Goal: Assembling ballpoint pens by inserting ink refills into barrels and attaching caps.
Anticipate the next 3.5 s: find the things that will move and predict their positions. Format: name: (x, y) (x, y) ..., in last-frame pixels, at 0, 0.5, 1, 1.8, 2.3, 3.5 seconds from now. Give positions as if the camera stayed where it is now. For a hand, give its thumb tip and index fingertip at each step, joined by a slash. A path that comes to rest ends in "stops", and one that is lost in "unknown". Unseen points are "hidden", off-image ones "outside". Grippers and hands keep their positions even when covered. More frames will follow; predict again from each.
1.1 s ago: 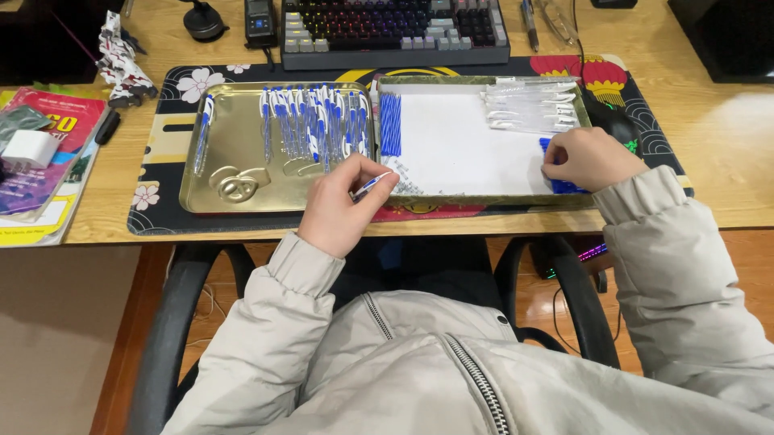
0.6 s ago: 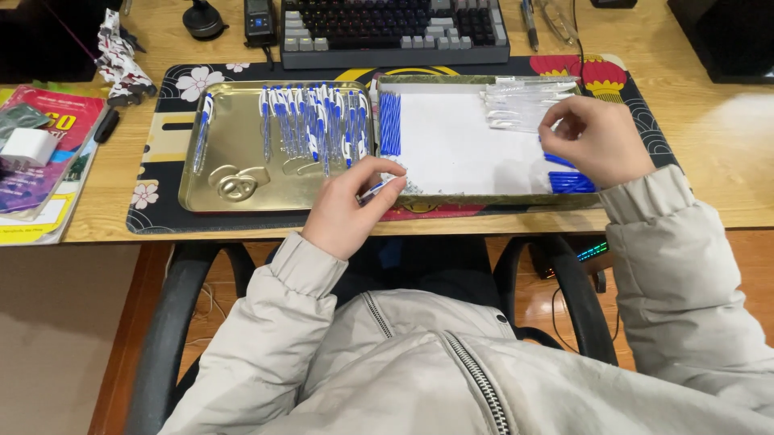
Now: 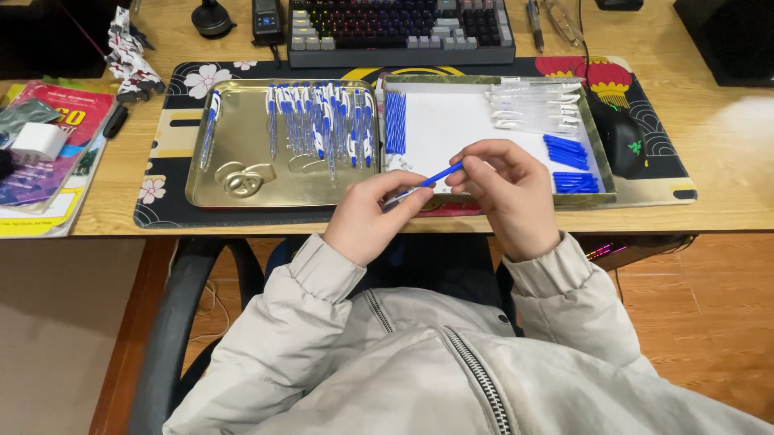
clear pen barrel with refill: (400, 197) (396, 194) (398, 196) (399, 199) (429, 204) hidden
left hand: (428, 191)/(433, 180) (421, 187)/(424, 178) (424, 191)/(428, 187) (427, 190)/(424, 187) (445, 204)/(448, 192) (454, 188)/(462, 178)
right hand: (467, 161)/(463, 152) (451, 176)/(448, 161) (452, 179)/(447, 168) (429, 202)/(420, 181) (468, 167)/(475, 111) (482, 153)/(489, 79)

